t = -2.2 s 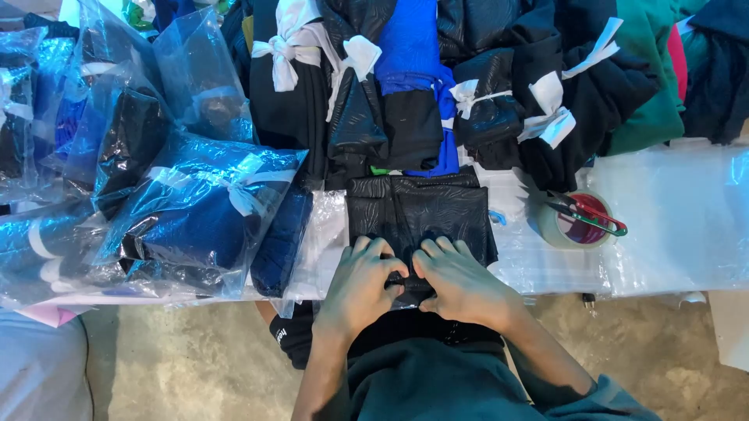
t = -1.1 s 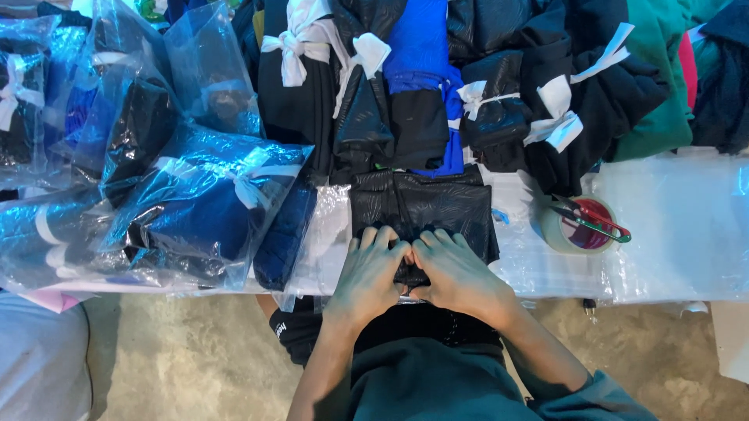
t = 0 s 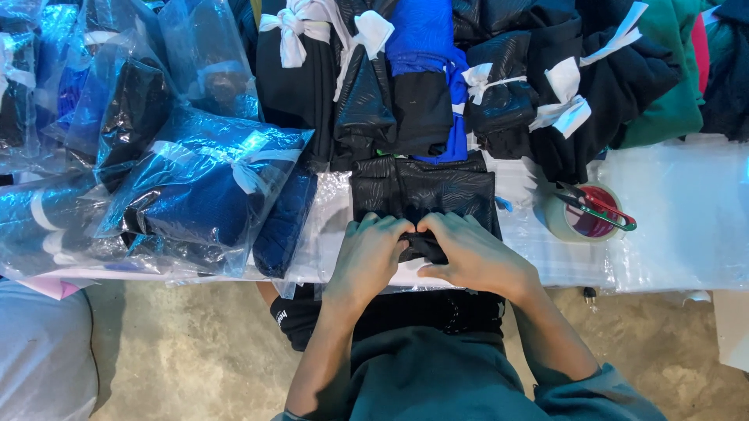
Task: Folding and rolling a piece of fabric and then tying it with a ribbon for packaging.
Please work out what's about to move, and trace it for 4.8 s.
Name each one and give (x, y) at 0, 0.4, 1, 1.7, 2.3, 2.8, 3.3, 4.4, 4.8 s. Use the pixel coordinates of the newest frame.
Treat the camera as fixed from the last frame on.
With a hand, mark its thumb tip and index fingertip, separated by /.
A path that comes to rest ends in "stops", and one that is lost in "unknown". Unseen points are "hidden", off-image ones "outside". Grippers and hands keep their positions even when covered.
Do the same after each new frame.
left hand: (403, 244)/(413, 238) (406, 255)/(407, 240) (405, 249)/(410, 236) (413, 230)/(408, 240) (410, 239)/(409, 236) (408, 243)/(410, 238) (408, 242)/(411, 236) (388, 229)/(391, 218) (371, 223)/(356, 225)
right hand: (418, 270)/(419, 236) (429, 247)/(416, 234) (435, 239)/(421, 234) (434, 249)/(426, 228) (437, 222)/(436, 217) (453, 237)/(437, 229) (476, 243)/(448, 223) (405, 252)/(409, 236) (403, 249)/(402, 241)

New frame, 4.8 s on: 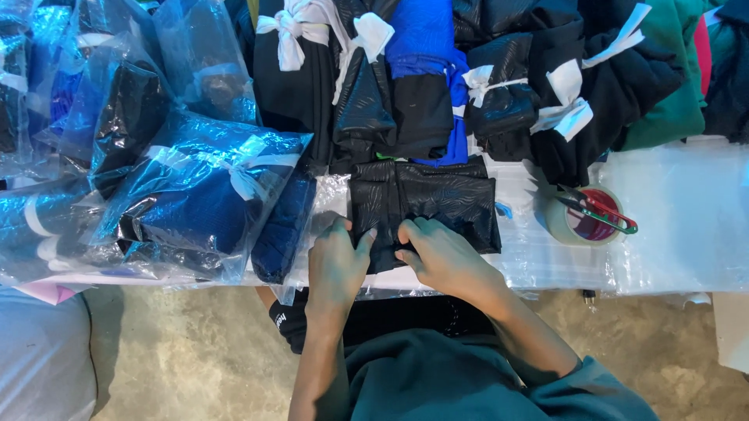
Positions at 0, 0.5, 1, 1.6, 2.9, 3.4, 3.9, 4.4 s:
black patterned fabric: (424, 213) (432, 211) (442, 208) (448, 212) (438, 213) (441, 211) (438, 210) (444, 208)
left hand: (369, 228)/(354, 229) (395, 230)/(381, 222) (420, 233)/(416, 220) (406, 223)/(390, 207) (415, 228)/(403, 198) (435, 211)/(415, 200) (438, 210)/(396, 194) (452, 210)/(407, 179)
right hand: (402, 254)/(401, 246) (409, 249)/(400, 228) (437, 232)/(421, 223) (431, 242)/(437, 217) (423, 257)/(427, 243) (427, 262)/(433, 224) (444, 257)/(445, 237) (442, 250)/(454, 239)

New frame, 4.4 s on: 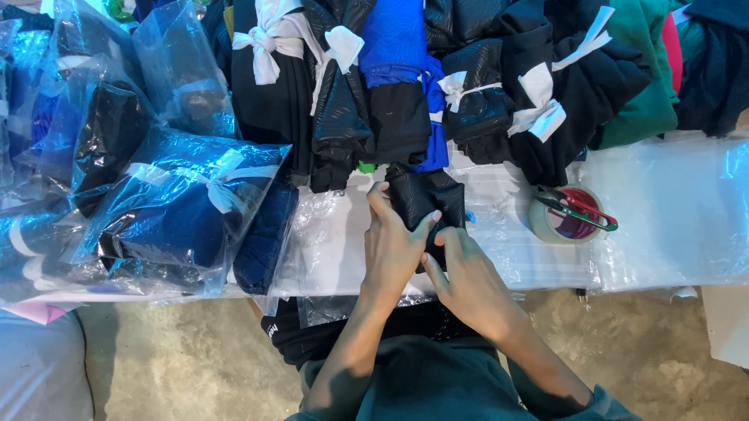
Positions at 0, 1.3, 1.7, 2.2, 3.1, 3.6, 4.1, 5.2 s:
black patterned fabric: (425, 213) (398, 214) (381, 218) (376, 223) (432, 203) (423, 210) (412, 213) (406, 220)
light blue ribbon: (470, 216) (470, 216) (470, 216) (470, 216) (470, 216) (418, 223) (369, 230) (348, 218)
left hand: (432, 215)/(387, 186) (426, 215)/(412, 200) (408, 219)/(395, 193) (400, 213)/(388, 191) (388, 206)/(382, 192) (398, 229)/(400, 241) (391, 222)/(390, 232) (379, 206)/(381, 211)
right hand: (424, 255)/(436, 243) (426, 255)/(419, 239) (410, 255)/(410, 227) (394, 250)/(420, 178) (436, 207)/(432, 180) (425, 214)/(418, 189) (411, 216)/(411, 215) (405, 215)/(427, 213)

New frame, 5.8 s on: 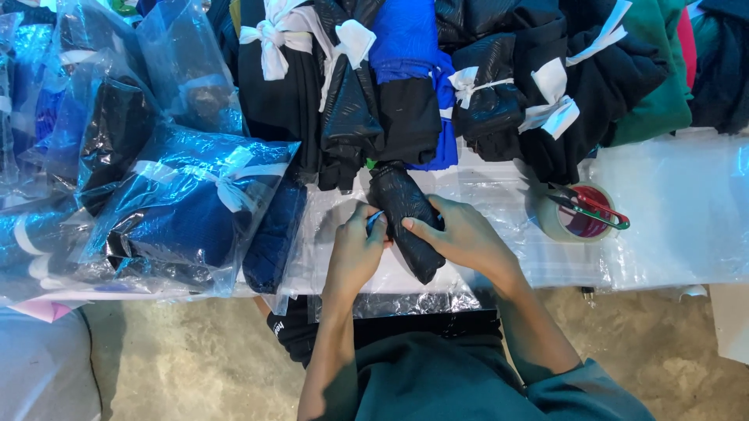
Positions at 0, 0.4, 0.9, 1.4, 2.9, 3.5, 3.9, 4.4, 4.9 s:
light blue ribbon: (374, 219) (378, 221) (378, 217) (378, 212) (377, 216) (361, 210) (359, 210) (376, 223) (378, 220)
left hand: (382, 216)/(389, 217) (381, 212)/(388, 211) (385, 200)/(388, 193) (390, 210)/(395, 211) (382, 209)/(390, 219) (362, 208)/(376, 202) (367, 204)/(367, 189) (380, 210)/(380, 228) (385, 209)/(382, 229)
right hand: (400, 217)/(417, 207) (413, 211)/(410, 215) (415, 222)/(402, 210) (414, 225)/(423, 219) (400, 227)/(415, 216) (395, 236)/(412, 222) (394, 235)/(410, 228) (403, 230)/(424, 208) (405, 229)/(399, 207)

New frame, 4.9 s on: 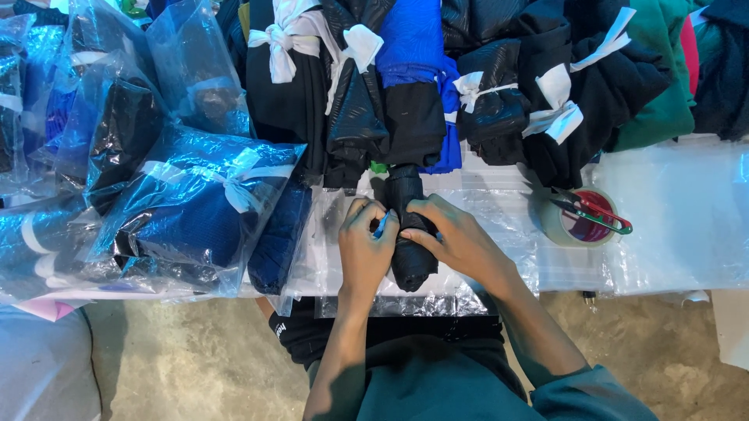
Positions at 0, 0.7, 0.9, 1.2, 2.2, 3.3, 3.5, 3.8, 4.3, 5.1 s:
black patterned fabric: (410, 228) (415, 229) (412, 231) (409, 231) (411, 234) (423, 235) (427, 235) (434, 237) (435, 231) (428, 224)
light blue ribbon: (383, 223) (373, 238) (370, 235) (389, 218) (421, 207) hidden hidden hidden hidden (416, 194)
left hand: (389, 212)/(386, 232) (385, 232)/(385, 247) (386, 227)/(382, 247) (401, 218)/(399, 235) (413, 219)/(414, 195) (418, 221)/(429, 218) (428, 222)/(436, 211) (440, 223)/(437, 212) (434, 214)/(436, 210) (422, 195)/(424, 190)
right hand: (409, 232)/(403, 210) (417, 219)/(411, 199) (411, 223)/(407, 201) (408, 222)/(403, 200) (430, 220)/(418, 206) (426, 209)/(426, 213) (427, 205)/(427, 201) (427, 208)/(424, 202) (431, 202)/(421, 197) (431, 193)/(423, 191)

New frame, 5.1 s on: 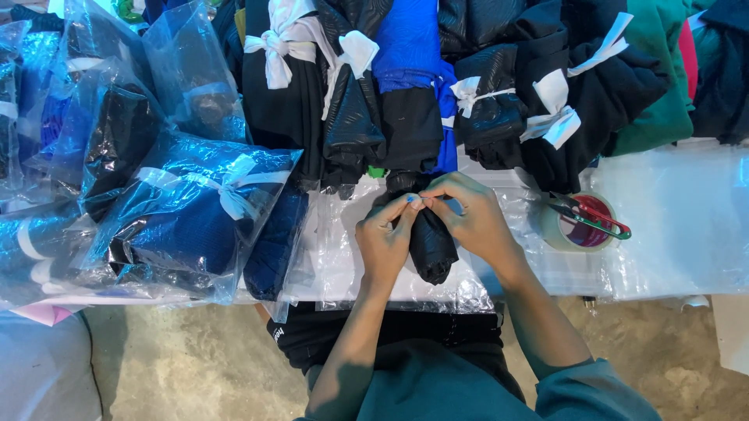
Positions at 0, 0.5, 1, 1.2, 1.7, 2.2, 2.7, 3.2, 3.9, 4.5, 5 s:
light blue ribbon: (413, 199) (403, 200) (412, 207) (415, 206) (418, 204) (415, 207) (426, 203) (432, 203) (430, 208) (429, 212) (427, 206)
left hand: (420, 200)/(422, 195) (407, 203)/(411, 198) (411, 206)/(413, 201) (415, 204)/(416, 200) (416, 204)/(416, 199) (411, 200)/(410, 198) (423, 211)/(424, 209) (431, 218)/(431, 218) (432, 217)/(434, 218) (429, 216)/(430, 223) (420, 210)/(425, 218)
right hand: (428, 198)/(420, 196) (414, 210)/(411, 213) (418, 210)/(417, 198) (418, 206)/(416, 193) (421, 203)/(412, 196) (424, 205)/(422, 207) (431, 189)/(427, 198) (439, 181)/(434, 190) (432, 192)/(433, 205) (431, 182)/(433, 200) (431, 177)/(434, 198)

